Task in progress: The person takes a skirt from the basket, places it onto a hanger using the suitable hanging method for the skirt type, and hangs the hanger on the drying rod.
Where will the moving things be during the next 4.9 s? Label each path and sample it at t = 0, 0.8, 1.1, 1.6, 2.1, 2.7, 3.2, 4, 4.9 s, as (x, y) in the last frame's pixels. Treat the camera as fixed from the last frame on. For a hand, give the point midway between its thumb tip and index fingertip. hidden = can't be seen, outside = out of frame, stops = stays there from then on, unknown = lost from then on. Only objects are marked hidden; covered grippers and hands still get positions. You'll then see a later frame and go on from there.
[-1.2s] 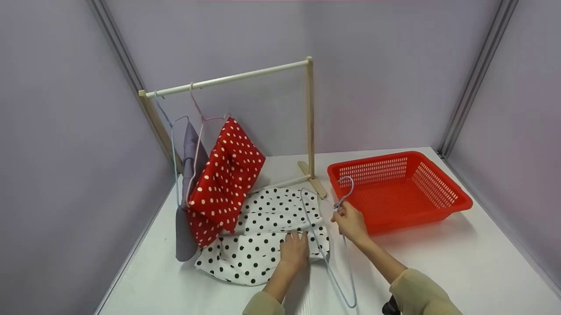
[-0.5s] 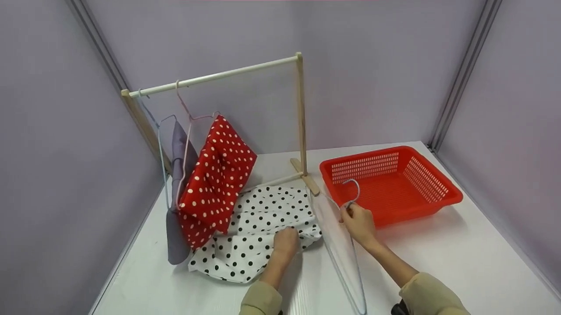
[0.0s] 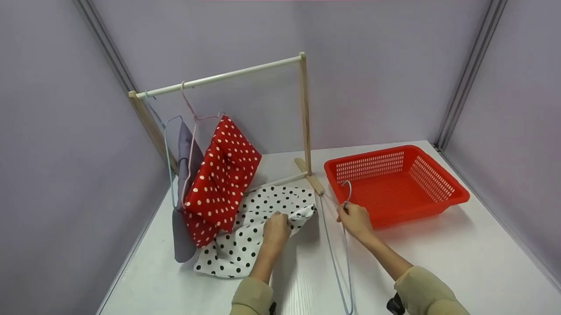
white skirt with black polka dots: (254, 227) (249, 226) (253, 227) (260, 229) (266, 232) (266, 231) (265, 231) (282, 235) (283, 235)
light blue wire hanger: (338, 239) (319, 230) (308, 227) (299, 231) (292, 234) (291, 232) (288, 231) (281, 230) (280, 220)
left hand: (286, 224) (279, 220) (284, 228) (293, 242) (292, 237) (292, 232) (288, 233) (281, 233) (282, 220)
right hand: (338, 212) (323, 205) (314, 201) (304, 205) (294, 205) (315, 213) (309, 211) (329, 214) (329, 230)

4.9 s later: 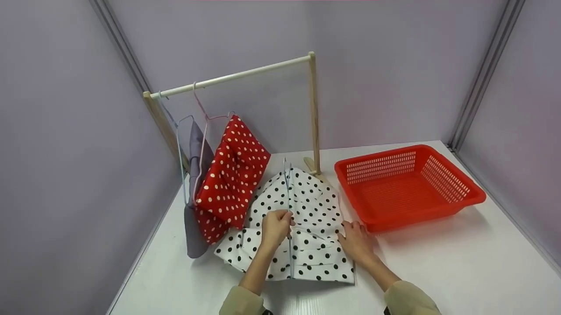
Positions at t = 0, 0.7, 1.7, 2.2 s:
white skirt with black polka dots: (293, 234) (279, 233) (285, 201) (281, 176)
light blue wire hanger: (289, 218) (280, 215) (272, 177) (264, 149)
left hand: (291, 218) (283, 215) (275, 173) (267, 145)
right hand: (339, 230) (310, 249) (367, 228) (375, 234)

